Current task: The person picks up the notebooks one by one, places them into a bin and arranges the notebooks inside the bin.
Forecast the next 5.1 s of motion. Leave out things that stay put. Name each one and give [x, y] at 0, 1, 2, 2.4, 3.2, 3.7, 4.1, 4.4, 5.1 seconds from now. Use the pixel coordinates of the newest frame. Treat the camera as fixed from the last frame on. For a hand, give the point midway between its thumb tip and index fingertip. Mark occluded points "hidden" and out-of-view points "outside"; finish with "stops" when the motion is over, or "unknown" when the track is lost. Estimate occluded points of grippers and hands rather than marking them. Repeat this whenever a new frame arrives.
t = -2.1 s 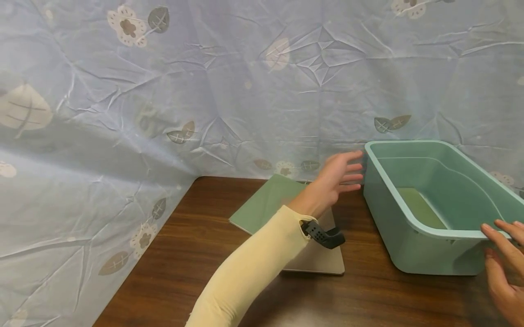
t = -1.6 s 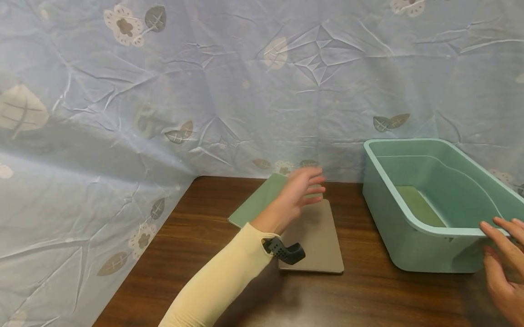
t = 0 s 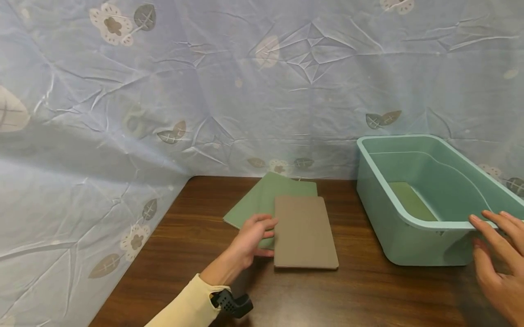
brown notebook: [304, 232] [305, 237] [307, 241] [308, 241] [313, 220] [311, 201] [312, 185] [316, 174] [319, 160]
left hand: [266, 216] [268, 215] [274, 221] [276, 218] [280, 200] [280, 180] [282, 167] [283, 158] [287, 146]

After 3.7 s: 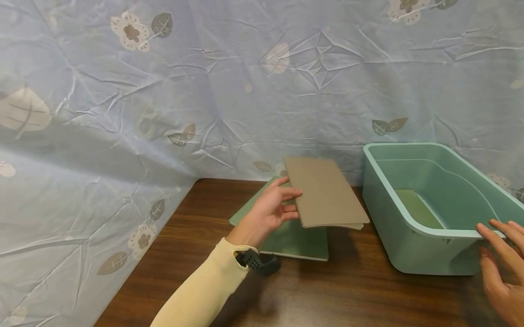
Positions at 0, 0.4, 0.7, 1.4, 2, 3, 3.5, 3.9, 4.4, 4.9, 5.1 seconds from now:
brown notebook: [324, 192] [327, 177] [329, 168] [334, 156] [342, 150] [381, 145] [406, 147] [416, 148] [425, 147] [430, 147] [431, 149]
left hand: [287, 183] [290, 170] [290, 161] [295, 149] [302, 144] [337, 139] [359, 139] [370, 141] [379, 139] [384, 139] [385, 140]

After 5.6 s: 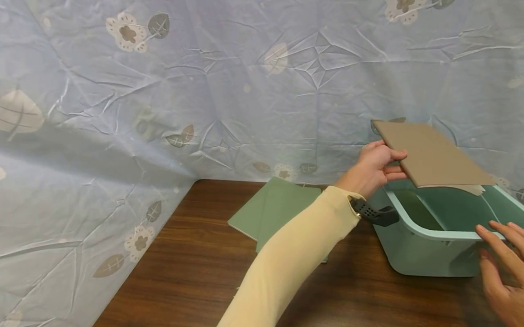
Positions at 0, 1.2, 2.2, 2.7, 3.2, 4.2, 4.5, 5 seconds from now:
left hand: [385, 146] [366, 134] [330, 153] [302, 167] [274, 179] [255, 201] [254, 204] [255, 208]

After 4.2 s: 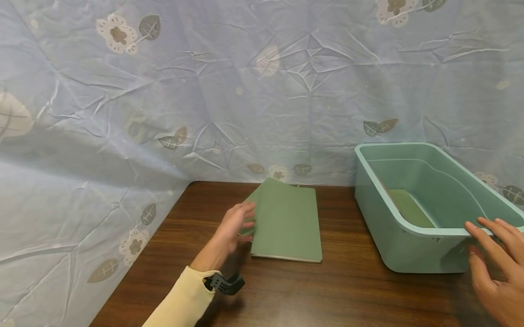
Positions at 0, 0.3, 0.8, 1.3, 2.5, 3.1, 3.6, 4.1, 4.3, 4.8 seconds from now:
green notebook: [287, 222] [287, 222] [287, 222] [289, 218] [292, 220] [295, 219] [296, 218] [299, 205] [300, 199] [305, 178]
left hand: [247, 203] [246, 207] [248, 210] [247, 208] [257, 218] [259, 217] [261, 216] unknown

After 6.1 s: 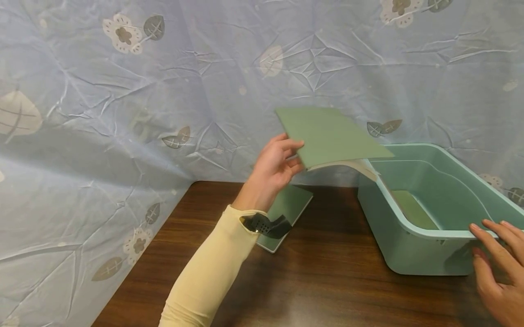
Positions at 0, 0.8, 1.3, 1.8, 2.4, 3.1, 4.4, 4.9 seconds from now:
green notebook: [330, 137] [352, 134] [367, 138] [385, 141] [406, 145] [415, 148] [432, 155] [408, 190]
left hand: [287, 139] [311, 136] [324, 139] [341, 141] [358, 143] [368, 148] [384, 152] [364, 134]

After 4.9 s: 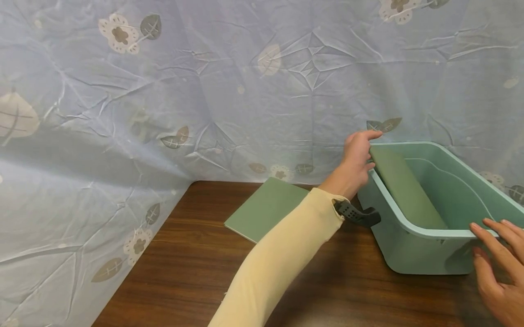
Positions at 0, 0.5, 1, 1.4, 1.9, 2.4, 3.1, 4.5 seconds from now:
green notebook: [407, 189] [410, 192] [408, 193] [408, 203] stops
left hand: [362, 132] [364, 132] [362, 133] [367, 133] [363, 131] [330, 140] [284, 168] [241, 207]

